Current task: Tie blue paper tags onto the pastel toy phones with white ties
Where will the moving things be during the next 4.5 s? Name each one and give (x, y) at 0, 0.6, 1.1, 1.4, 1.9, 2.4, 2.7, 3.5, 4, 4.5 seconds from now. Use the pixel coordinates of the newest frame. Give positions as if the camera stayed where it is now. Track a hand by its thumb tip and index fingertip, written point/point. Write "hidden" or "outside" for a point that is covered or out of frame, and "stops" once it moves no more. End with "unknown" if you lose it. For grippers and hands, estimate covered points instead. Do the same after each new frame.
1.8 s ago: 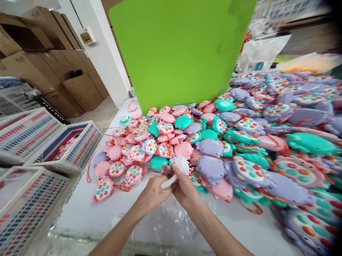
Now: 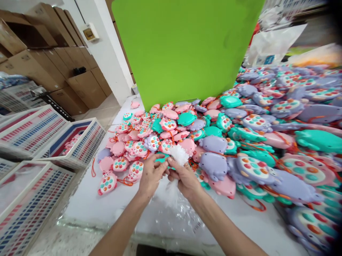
large bundle of white ties: (176, 167) (184, 159) (176, 172) (180, 166) (200, 161) (203, 169) (185, 171) (182, 170) (180, 173) (181, 170)
left hand: (169, 162)/(166, 157) (171, 174)/(173, 176) (156, 135)/(163, 140) (171, 132)/(178, 137) (207, 192)/(205, 195) (178, 165)/(182, 170) (174, 159)/(177, 161) (165, 153)/(169, 155) (178, 148)/(185, 157) (190, 164)/(194, 158)
right hand: (170, 157)/(171, 161) (180, 142)/(185, 147) (166, 164)/(171, 167) (170, 158)/(176, 161) (192, 142)/(199, 149) (197, 153)/(195, 158) (179, 165)/(174, 165) (174, 166)/(174, 172) (166, 173)/(173, 178) unknown

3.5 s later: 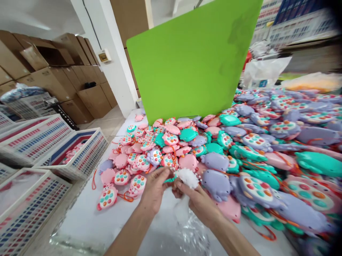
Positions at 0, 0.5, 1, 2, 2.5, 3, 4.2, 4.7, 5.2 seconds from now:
large bundle of white ties: (185, 186) (183, 190) (184, 187) (186, 181) (221, 193) (207, 255) hidden (190, 179) (186, 192)
clear plastic bag: (188, 235) (188, 235) (188, 235) (188, 235) (188, 235) (202, 228) (193, 208) (201, 206) (208, 228)
left hand: (169, 168)/(173, 170) (181, 164)/(188, 173) (193, 181)/(196, 175) (194, 207)/(190, 202) (174, 239)/(172, 208) (181, 218)/(186, 223) (192, 232)/(205, 238) (189, 231)/(194, 239) (178, 218)/(180, 211)
right hand: (177, 182)/(177, 188) (169, 189)/(176, 194) unknown

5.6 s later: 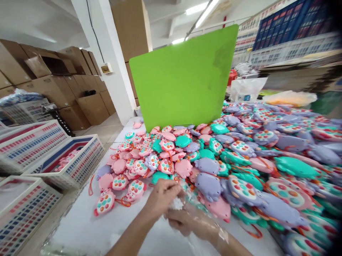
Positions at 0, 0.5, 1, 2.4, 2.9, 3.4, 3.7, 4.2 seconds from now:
large bundle of white ties: (176, 206) (173, 206) (172, 213) (175, 206) (169, 202) (179, 204) (226, 252) outside
clear plastic bag: (195, 215) (197, 224) (197, 225) (184, 209) (177, 211) (185, 214) outside hidden
left hand: (183, 186)/(188, 196) (180, 220)/(184, 218) (182, 211)/(176, 202) (167, 186)/(162, 184) (172, 201)/(170, 198) unknown
right hand: (165, 211)/(178, 224) (167, 212)/(178, 221) (167, 229)/(178, 233) (193, 197)/(190, 186) (181, 234)/(182, 188) (200, 240)/(198, 229) outside unknown

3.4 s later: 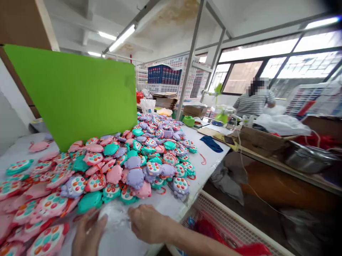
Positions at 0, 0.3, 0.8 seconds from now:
large bundle of white ties: (112, 215) (150, 221) (211, 232)
clear plastic bag: (115, 216) (156, 221) (211, 232)
right hand: (133, 230)/(131, 223) (160, 236)/(160, 228) (222, 244)/(216, 246)

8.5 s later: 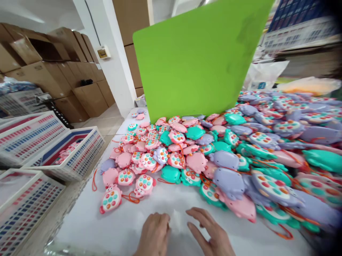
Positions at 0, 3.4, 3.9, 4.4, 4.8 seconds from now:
small bundle of white ties: (173, 223) hidden hidden (186, 224) (171, 239)
stack of blue paper tags: hidden hidden hidden outside (215, 228)
right hand: (189, 226)/(184, 216) outside unknown

